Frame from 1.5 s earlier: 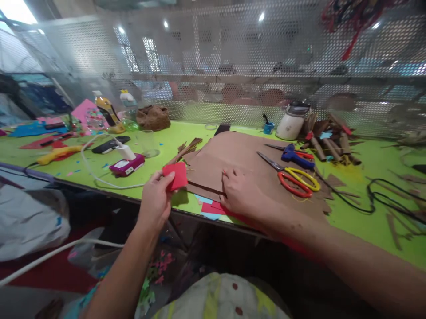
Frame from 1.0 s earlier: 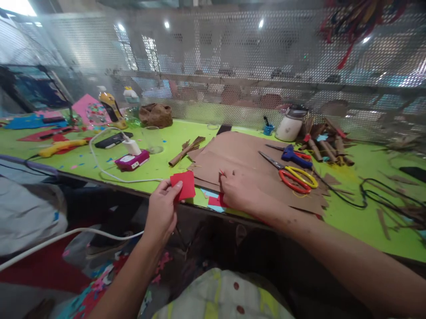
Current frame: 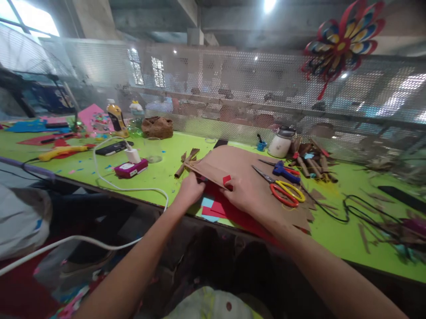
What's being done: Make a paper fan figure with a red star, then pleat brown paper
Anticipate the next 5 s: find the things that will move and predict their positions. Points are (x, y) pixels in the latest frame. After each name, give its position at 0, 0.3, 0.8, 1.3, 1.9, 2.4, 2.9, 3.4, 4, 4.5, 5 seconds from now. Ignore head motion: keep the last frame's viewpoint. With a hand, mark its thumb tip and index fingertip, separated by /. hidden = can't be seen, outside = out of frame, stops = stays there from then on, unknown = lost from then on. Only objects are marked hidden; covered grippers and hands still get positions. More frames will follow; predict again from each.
small red paper square: (227, 180) (222, 187) (244, 179) (252, 174) (253, 172) (257, 169) stops
left hand: (202, 183)/(204, 177) (181, 189)/(184, 190) (237, 161)/(237, 164) (253, 171)/(252, 172) (256, 172)/(259, 175) (255, 168)/(261, 173) (259, 171)/(260, 173) (259, 172)/(259, 175) (259, 172)/(260, 175) stops
right hand: (221, 188)/(227, 193) (214, 200)/(223, 199) (246, 179)/(242, 181) (259, 171)/(256, 163) (259, 176)/(257, 178) (261, 172)/(262, 176) (260, 171)/(261, 176) (261, 171)/(263, 168) (261, 171)/(259, 177) (259, 171)/(258, 176) (258, 172)/(255, 177)

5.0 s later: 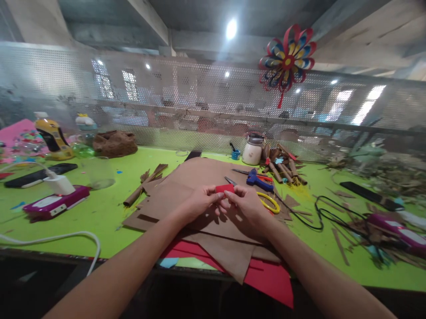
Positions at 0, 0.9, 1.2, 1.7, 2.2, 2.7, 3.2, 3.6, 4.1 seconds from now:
small red paper square: (225, 189) (221, 187) (225, 193) (221, 194) stops
left hand: (227, 194)/(231, 198) (222, 193)/(221, 193) (222, 198)/(221, 200) (225, 199)/(223, 200) (226, 201)/(227, 203) (227, 202)/(226, 203) stops
right hand: (226, 192)/(225, 198) (231, 187)/(230, 194) (232, 199)/(224, 189) (228, 203)/(224, 203) (225, 195)/(227, 199) (225, 197)/(228, 200) (225, 197)/(228, 200) (224, 196)/(229, 197) (225, 196)/(225, 194)

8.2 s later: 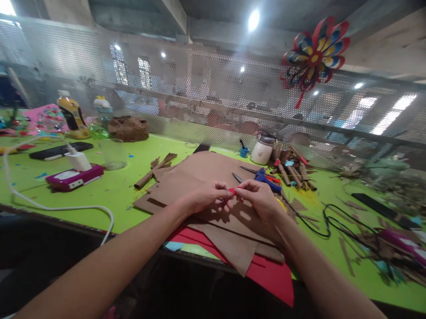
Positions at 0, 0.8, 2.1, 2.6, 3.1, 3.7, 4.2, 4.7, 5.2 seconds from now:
right hand: (237, 191)/(238, 192) (236, 191)/(238, 192) (235, 192)/(237, 184) (236, 192)/(237, 184) (235, 190)/(237, 184) (237, 190)/(234, 194) stops

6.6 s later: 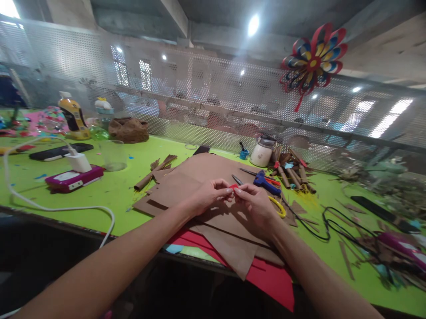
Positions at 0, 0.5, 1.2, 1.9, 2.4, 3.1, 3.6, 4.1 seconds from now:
small red paper square: (234, 188) (234, 189) (233, 192) (231, 197) (235, 196) (231, 195) (233, 191) (228, 199)
left hand: (235, 191)/(232, 192) (235, 193)/(230, 193) (235, 194)/(230, 194) (234, 193)/(229, 197) (232, 190)/(230, 196) (232, 193)/(230, 197) (236, 190)/(231, 194) (235, 200)/(229, 209)
right hand: (237, 191)/(236, 194) (235, 194)/(234, 190) (235, 195)/(233, 194) (228, 205)/(227, 203) (237, 190)/(234, 197) (233, 196)/(231, 201) (235, 191)/(234, 196) (233, 200)/(230, 205)

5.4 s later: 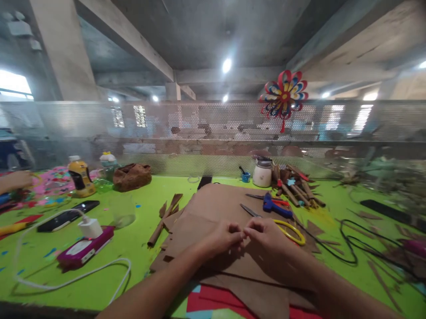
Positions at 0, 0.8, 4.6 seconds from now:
small red paper square: (244, 233) (233, 210) (235, 210)
left hand: (250, 234)/(245, 243) (237, 215)/(234, 218) (236, 214)/(233, 219)
right hand: (246, 232)/(247, 240) (277, 230)/(273, 225) unknown

